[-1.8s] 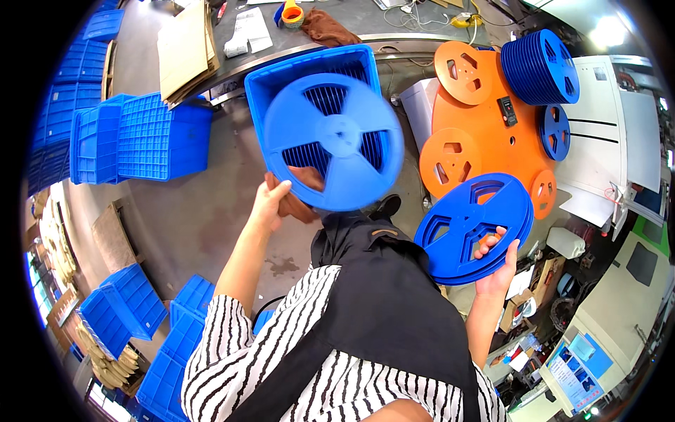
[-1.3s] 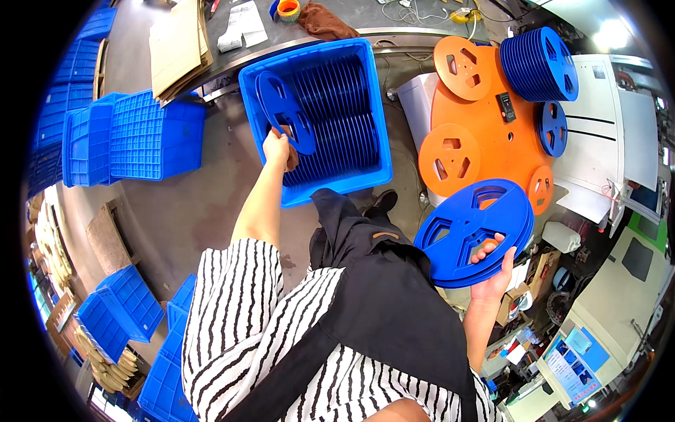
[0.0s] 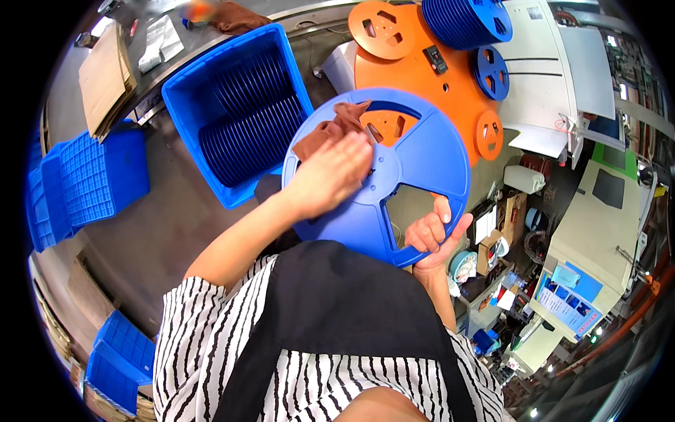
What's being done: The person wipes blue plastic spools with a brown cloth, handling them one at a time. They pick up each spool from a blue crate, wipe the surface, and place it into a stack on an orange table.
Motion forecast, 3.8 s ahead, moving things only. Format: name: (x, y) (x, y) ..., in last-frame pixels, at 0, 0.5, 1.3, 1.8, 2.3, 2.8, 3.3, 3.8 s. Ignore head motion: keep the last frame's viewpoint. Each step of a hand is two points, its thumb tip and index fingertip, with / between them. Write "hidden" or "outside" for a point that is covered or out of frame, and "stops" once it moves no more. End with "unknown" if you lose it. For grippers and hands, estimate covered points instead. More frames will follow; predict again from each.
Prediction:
brown cloth: (330, 130) (343, 170) (249, 169) (222, 164) (207, 134) (217, 139) (210, 134) (360, 114)
blue plastic spool: (377, 173) (401, 168) (297, 117) (238, 130) (206, 119) (224, 120) hidden hidden
blue plastic spool: hidden hidden (416, 176) (411, 168) (403, 173) (405, 162) (399, 142) (374, 151)
left hand: (356, 184)/(370, 149) (321, 221)/(340, 204) (220, 154)/(232, 146) (199, 160)/(204, 152) (197, 131)/(200, 129) (211, 124)/(213, 122) (188, 126)/(195, 120) (392, 175)/(398, 134)
right hand: (472, 215)/(448, 220) (499, 183)/(477, 178) (463, 170)/(435, 163) (451, 173)/(437, 172) (442, 187)/(425, 188) (460, 196)/(439, 190) (474, 202)/(456, 198) (459, 204)/(432, 213)

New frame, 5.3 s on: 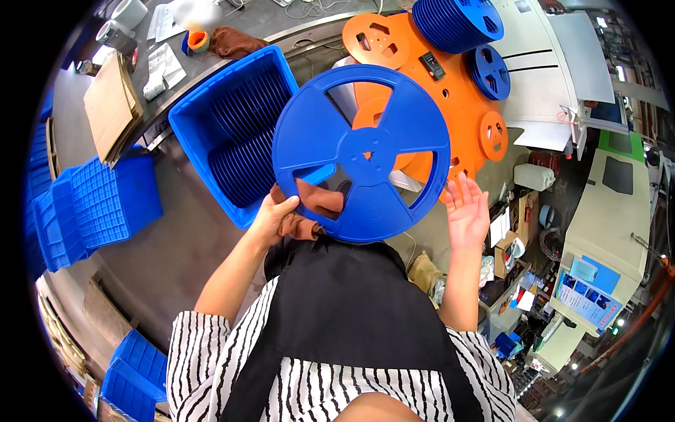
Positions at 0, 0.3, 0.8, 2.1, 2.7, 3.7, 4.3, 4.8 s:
brown cloth: (309, 209) (284, 203) (220, 183) (251, 220) hidden hidden (169, 172) (284, 146)
blue plastic spool: (364, 154) (325, 138) (202, 152) hidden hidden hidden hidden hidden
stack of blue plastic spools: (466, 17) (466, 17) (466, 17) (466, 17) (468, 13) (454, 53) (331, 154) (365, 168)
blue plastic spool: hidden hidden hidden hidden hidden hidden (311, 155) (344, 171)
left hand: (300, 197)/(302, 182) (266, 195)/(273, 182) (207, 174)/(205, 172) (244, 203)/(247, 205) (297, 205)/(292, 214) (283, 201)/(277, 203) (176, 180)/(170, 158) (325, 202)/(328, 160)
right hand: (487, 192)/(469, 179) (453, 194)/(439, 188) (403, 208)/(392, 207) (397, 140)/(389, 143) outside (454, 52)/(451, 52) (435, 179)/(407, 180) (455, 220)/(431, 218)

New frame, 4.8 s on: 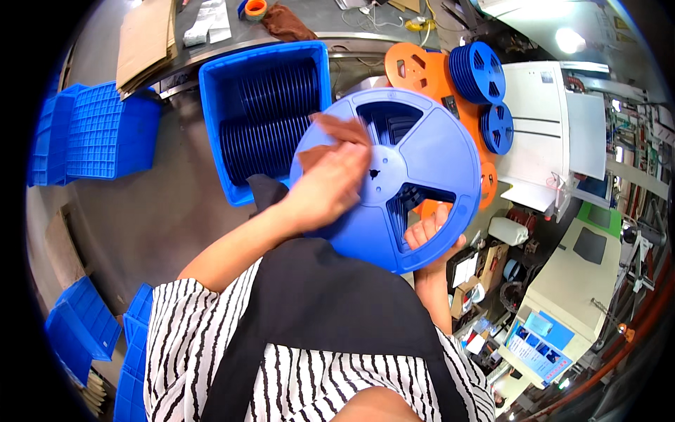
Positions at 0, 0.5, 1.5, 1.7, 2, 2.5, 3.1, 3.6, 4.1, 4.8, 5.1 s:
brown cloth: (335, 137) (384, 131) (317, 186) (304, 186) (229, 202) (219, 203) (226, 172) (251, 175) (253, 187) (217, 159) (233, 146)
stack of blue plastic spools: (384, 180) (390, 186) (384, 179) (389, 196) (395, 185) (393, 189) (406, 199) (411, 198) (407, 196) stops
blue plastic spool: (381, 176) (390, 184) (379, 172) (370, 169) (270, 134) (260, 135) (238, 129) (322, 122) (325, 132) (215, 125) (230, 114)
blue plastic spool: hidden hidden hidden hidden (386, 177) (383, 181) (400, 189) (407, 190) (402, 188) stops
left hand: (354, 199)/(371, 163) (380, 182)/(396, 153) (290, 219)/(313, 197) (277, 219)/(294, 199) (214, 187)/(223, 172) (202, 188)/(221, 174) (215, 161)/(219, 153) (234, 158)/(240, 140) (232, 169)/(238, 150) (209, 147)/(210, 141) (224, 134)/(222, 130)
right hand: (462, 239)/(442, 234) (463, 235)/(444, 229) (472, 182)/(451, 176) (461, 168)/(433, 158) (449, 186)/(430, 184) (446, 196)/(429, 193) (451, 215)/(437, 209) (450, 213)/(435, 205) (446, 211)/(432, 204) (446, 213)/(433, 206) (446, 218)/(434, 211)

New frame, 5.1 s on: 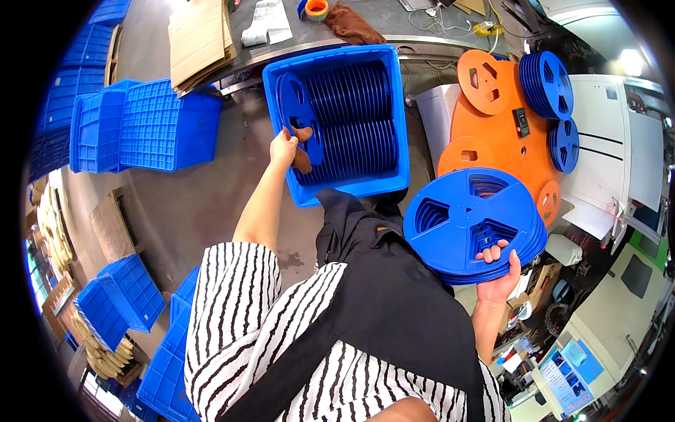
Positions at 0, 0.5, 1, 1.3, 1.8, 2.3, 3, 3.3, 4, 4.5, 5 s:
brown cloth: (302, 151) (308, 161) (353, 142) (480, 223) (416, 199) (386, 214) (302, 198) (292, 196) (297, 149) (303, 152) (301, 152)
stack of blue plastic spools: (475, 225) (475, 228) (473, 217) (463, 220) (467, 224) (458, 214) (468, 211) (464, 212) (468, 222) (472, 228) (472, 227)
blue plastic spool: (298, 118) (310, 129) hidden hidden hidden hidden hidden hidden hidden hidden hidden
blue plastic spool: (470, 216) (471, 220) (473, 217) (463, 219) (463, 220) (456, 208) (361, 141) (340, 140) (296, 119) (304, 123) (303, 121)
blue plastic spool: hidden hidden hidden hidden hidden hidden (462, 204) (457, 203) (463, 215) (467, 220) (467, 220)
left hand: (293, 138)/(290, 134) (303, 149)/(305, 138) (347, 147)/(346, 126) (460, 262)/(491, 244) (402, 239)/(432, 225) (379, 246)/(397, 234) (276, 179)/(303, 179) (274, 180)/(295, 174) (294, 133)/(298, 134) (299, 136)/(304, 135) (298, 140)/(301, 135)
right hand: (513, 252)/(503, 242) (512, 262)/(502, 252) (529, 292)/(516, 285) (522, 293)/(507, 286) (522, 285)/(507, 278) (535, 241)/(517, 233) (512, 229)/(494, 220) (510, 233)/(493, 225) (509, 252)/(495, 241) (507, 260)/(495, 249) (506, 261)/(495, 249)

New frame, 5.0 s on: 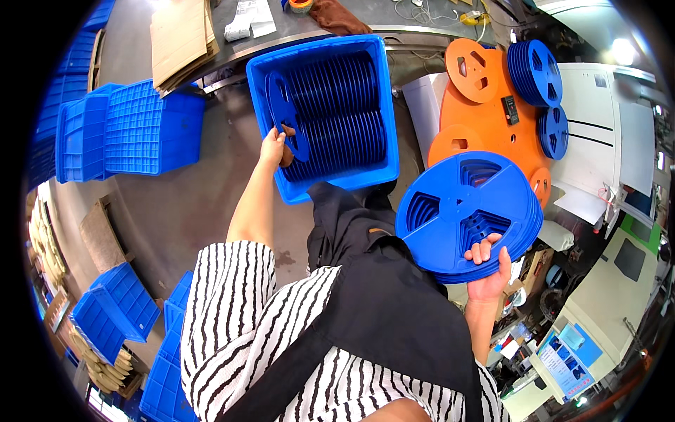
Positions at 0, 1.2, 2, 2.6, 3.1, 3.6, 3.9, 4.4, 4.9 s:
brown cloth: (286, 148) (447, 179) (387, 197) (318, 200) (288, 183) (277, 152) (287, 152) (288, 159) (318, 118)
stack of blue plastic spools: (468, 215) (458, 216) (462, 209) (473, 210) (467, 205) (469, 210) (471, 212) (480, 199) (464, 203)
blue plastic spool: (462, 208) (457, 213) (460, 202) (377, 132) (303, 124) (269, 113) (280, 115) hidden hidden
left hand: (283, 135)/(286, 130) (452, 228)/(472, 207) (375, 221)/(394, 212) (310, 187)/(319, 172) (280, 173)/(279, 160) (268, 142)/(268, 140) (280, 141)/(278, 137) (277, 148)/(280, 141) (318, 113)/(323, 107)
right hand: (505, 248)/(493, 236) (518, 286)/(502, 280) (540, 230)/(518, 213) (514, 225)/(496, 210) (506, 226)/(491, 211) (505, 234)/(492, 219) (506, 238)/(493, 224) (525, 264)/(514, 248) (529, 286)/(510, 281)

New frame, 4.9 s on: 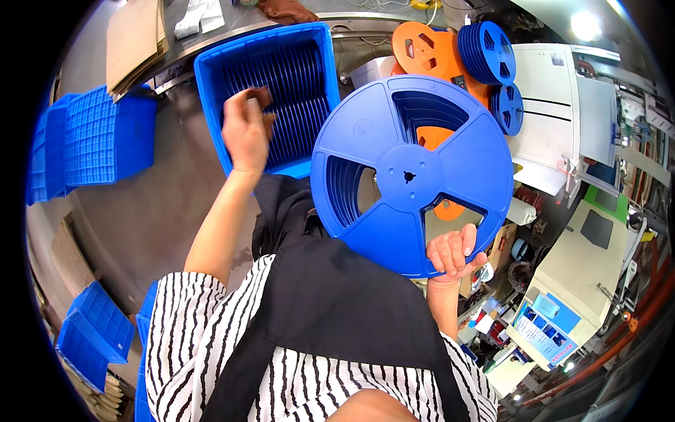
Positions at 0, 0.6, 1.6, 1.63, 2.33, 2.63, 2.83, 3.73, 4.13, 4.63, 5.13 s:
brown cloth: (258, 103) (385, 145) (339, 199) (322, 200) (232, 184) (220, 157) (222, 143) (231, 141) (354, 116) (403, 177) (341, 185)
stack of blue plastic spools: (411, 176) (415, 186) (434, 190) (437, 189) (418, 182) (418, 185) (418, 187) (422, 175) (397, 179) (402, 195) (408, 189)
blue plastic spool: (410, 176) (414, 185) (388, 164) (374, 148) (265, 131) (214, 126) (216, 116) hidden hidden hidden hidden
left hand: (258, 98)/(263, 92) (397, 199)/(422, 167) (318, 207)/(331, 190) (313, 202)/(323, 184) (217, 171)/(222, 163) (210, 147)/(208, 143) (213, 132)/(212, 130) (223, 135)/(227, 126) (373, 183)/(399, 145) (394, 229)/(422, 204) (324, 218)/(348, 203)
right hand: (490, 255)/(469, 251) (481, 254)/(462, 251) (498, 185)/(459, 163) (494, 184)/(457, 165) (464, 195)/(447, 190) (460, 200)/(446, 195) (459, 206)/(445, 199) (499, 236)/(474, 230) (491, 247)/(463, 249) (487, 251)/(459, 252) (499, 212)/(477, 210)

